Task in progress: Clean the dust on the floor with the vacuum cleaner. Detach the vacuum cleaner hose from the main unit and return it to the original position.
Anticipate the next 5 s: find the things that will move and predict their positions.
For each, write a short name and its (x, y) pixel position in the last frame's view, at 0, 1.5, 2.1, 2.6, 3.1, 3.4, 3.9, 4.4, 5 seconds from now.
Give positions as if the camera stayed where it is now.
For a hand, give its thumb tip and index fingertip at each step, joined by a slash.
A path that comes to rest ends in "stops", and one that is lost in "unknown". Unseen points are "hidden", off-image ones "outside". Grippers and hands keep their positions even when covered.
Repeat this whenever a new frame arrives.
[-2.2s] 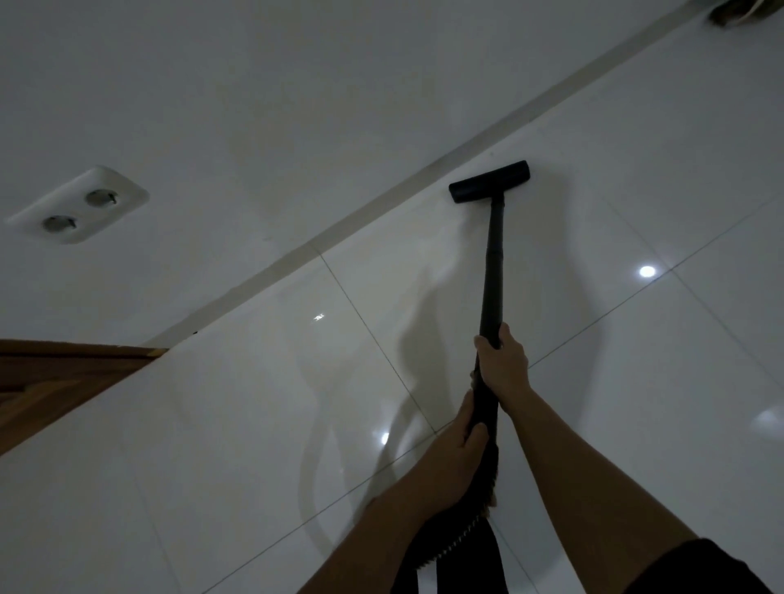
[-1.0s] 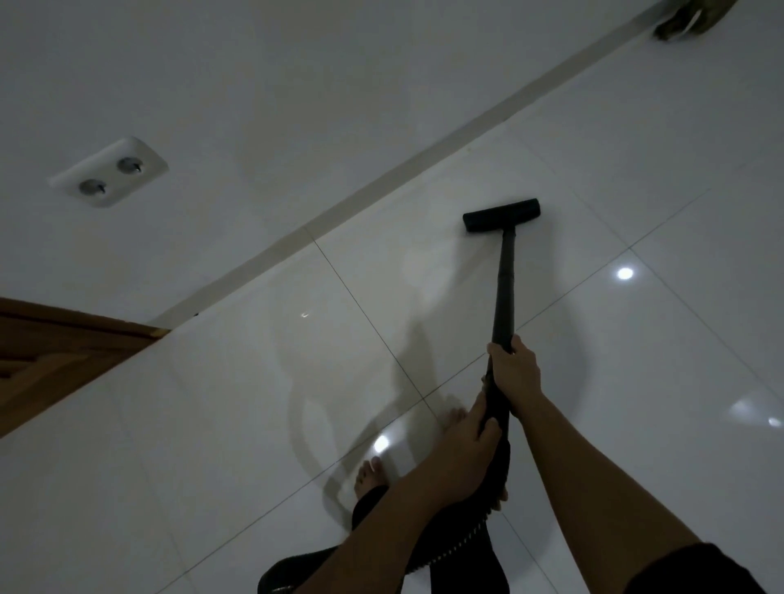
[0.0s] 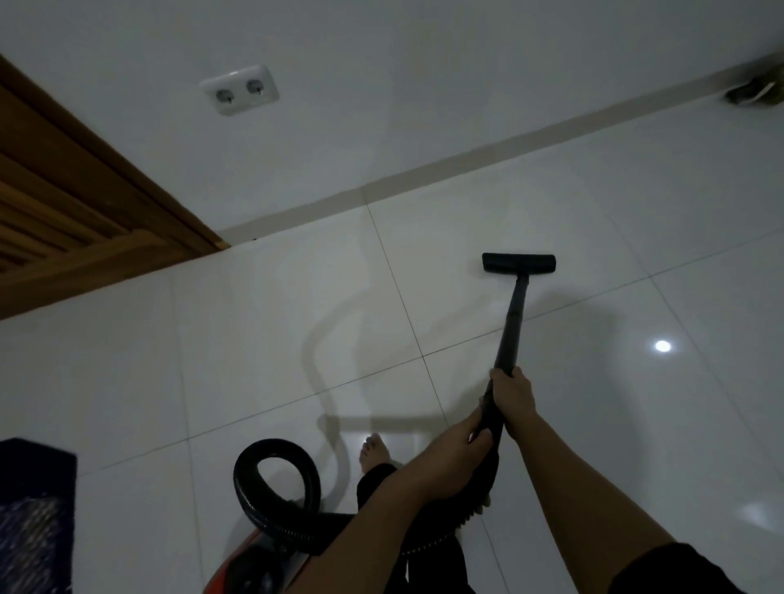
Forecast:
black vacuum wand with hose and floor nozzle: (507, 355) (309, 518) outside outside outside outside outside (90, 530) (92, 577)
left hand: (489, 425)/(493, 399) (245, 578)/(246, 537) outside outside outside outside outside outside outside
right hand: (489, 374)/(494, 373) (314, 506)/(310, 481) outside/(212, 556) (251, 564)/(226, 545) outside outside (103, 554)/(73, 552) (73, 477)/(51, 450) (87, 545)/(59, 527)

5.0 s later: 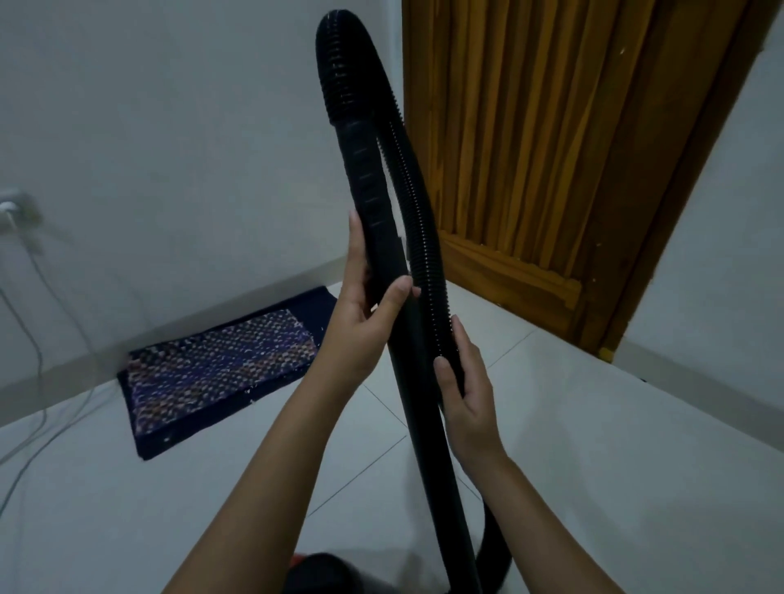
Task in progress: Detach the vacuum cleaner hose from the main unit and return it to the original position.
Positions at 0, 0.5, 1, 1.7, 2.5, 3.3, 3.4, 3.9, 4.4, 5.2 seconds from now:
black vacuum wand with hose and floor nozzle: (416, 380) (449, 499) (380, 561) (225, 507) (228, 525) (229, 539) (230, 540) (216, 565) (214, 569) (229, 553)
red and black vacuum cleaner body: (325, 577) (325, 577) (325, 577) (325, 577) (325, 577) (325, 577) (325, 577) (325, 577) (325, 577) outside
left hand: (411, 276)/(357, 201) (444, 376)/(324, 242) (337, 431)/(172, 317) (162, 436)/(67, 390) (118, 538)/(83, 514) outside outside outside (235, 590)/(250, 575) (258, 592)/(268, 570)
right hand: (437, 356)/(449, 316) (394, 493)/(503, 357) (331, 523)/(457, 391) (219, 515)/(254, 405) (219, 556)/(217, 459) (219, 568)/(215, 474) (218, 570)/(215, 476) outside/(200, 497) outside/(196, 499) (220, 582)/(213, 479)

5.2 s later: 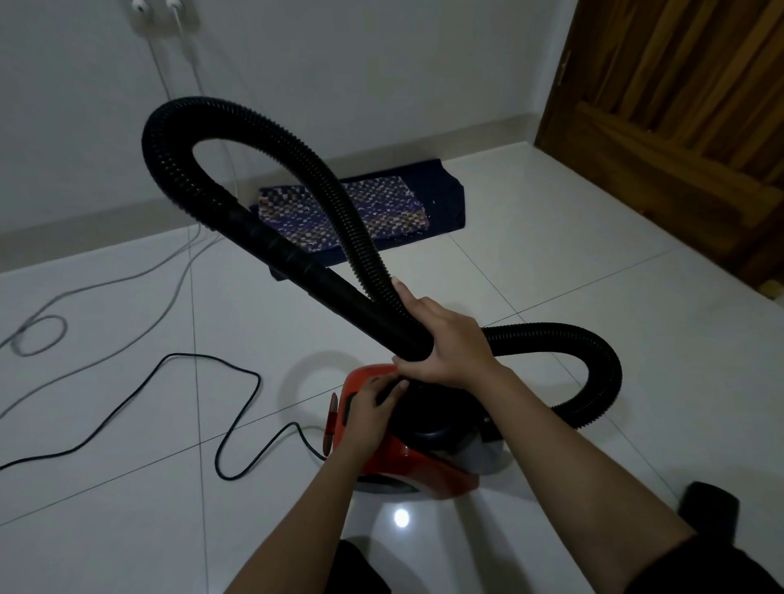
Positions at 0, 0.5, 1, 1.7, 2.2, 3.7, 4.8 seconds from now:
black vacuum wand with hose and floor nozzle: (404, 336) (410, 334) (418, 330) (364, 65) outside outside (333, 19)
red and black vacuum cleaner body: (414, 432) (415, 434) (415, 433) (340, 354) (246, 113) (292, 155) (291, 168)
left hand: (408, 380)/(409, 371) (407, 383)/(410, 372) (421, 392)/(418, 368) (356, 282)/(358, 271) (274, 20)/(270, 11) (296, 124)/(294, 121) (288, 152)/(291, 139)
right hand: (393, 356)/(396, 272) (398, 356)/(404, 269) (404, 350)/(410, 265) (349, 101)/outside outside outside (318, 21)/(336, 6)

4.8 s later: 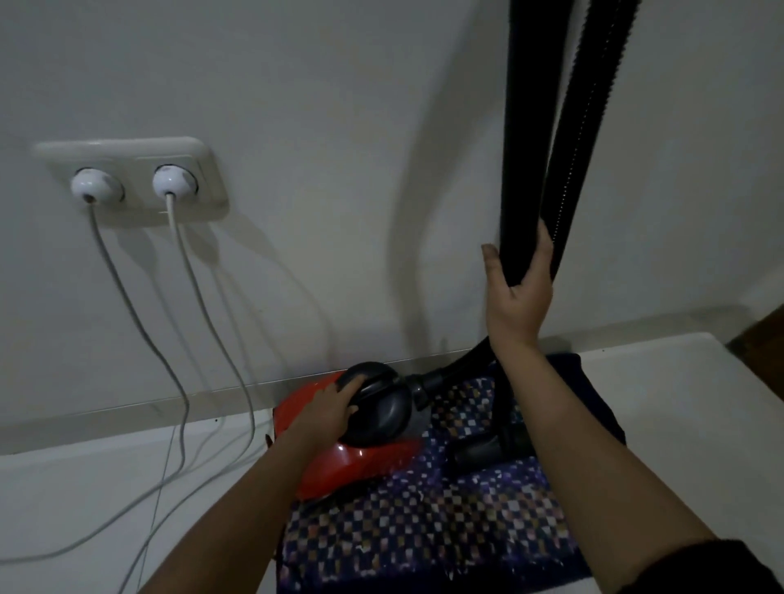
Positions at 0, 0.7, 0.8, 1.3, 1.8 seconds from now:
black vacuum wand with hose and floor nozzle: (521, 245) (511, 270) (508, 271) (509, 278) (503, 328)
red and black vacuum cleaner body: (353, 432) (357, 454) (357, 455) (356, 462) (359, 491)
left hand: (354, 405)/(363, 370) (356, 416)/(361, 380) (357, 417)/(360, 383) (355, 419)/(358, 384) (348, 419)/(333, 385)
right hand: (487, 245)/(533, 215) (477, 270)/(528, 240) (478, 271)/(527, 238) (485, 277)/(534, 237) (478, 350)/(527, 297)

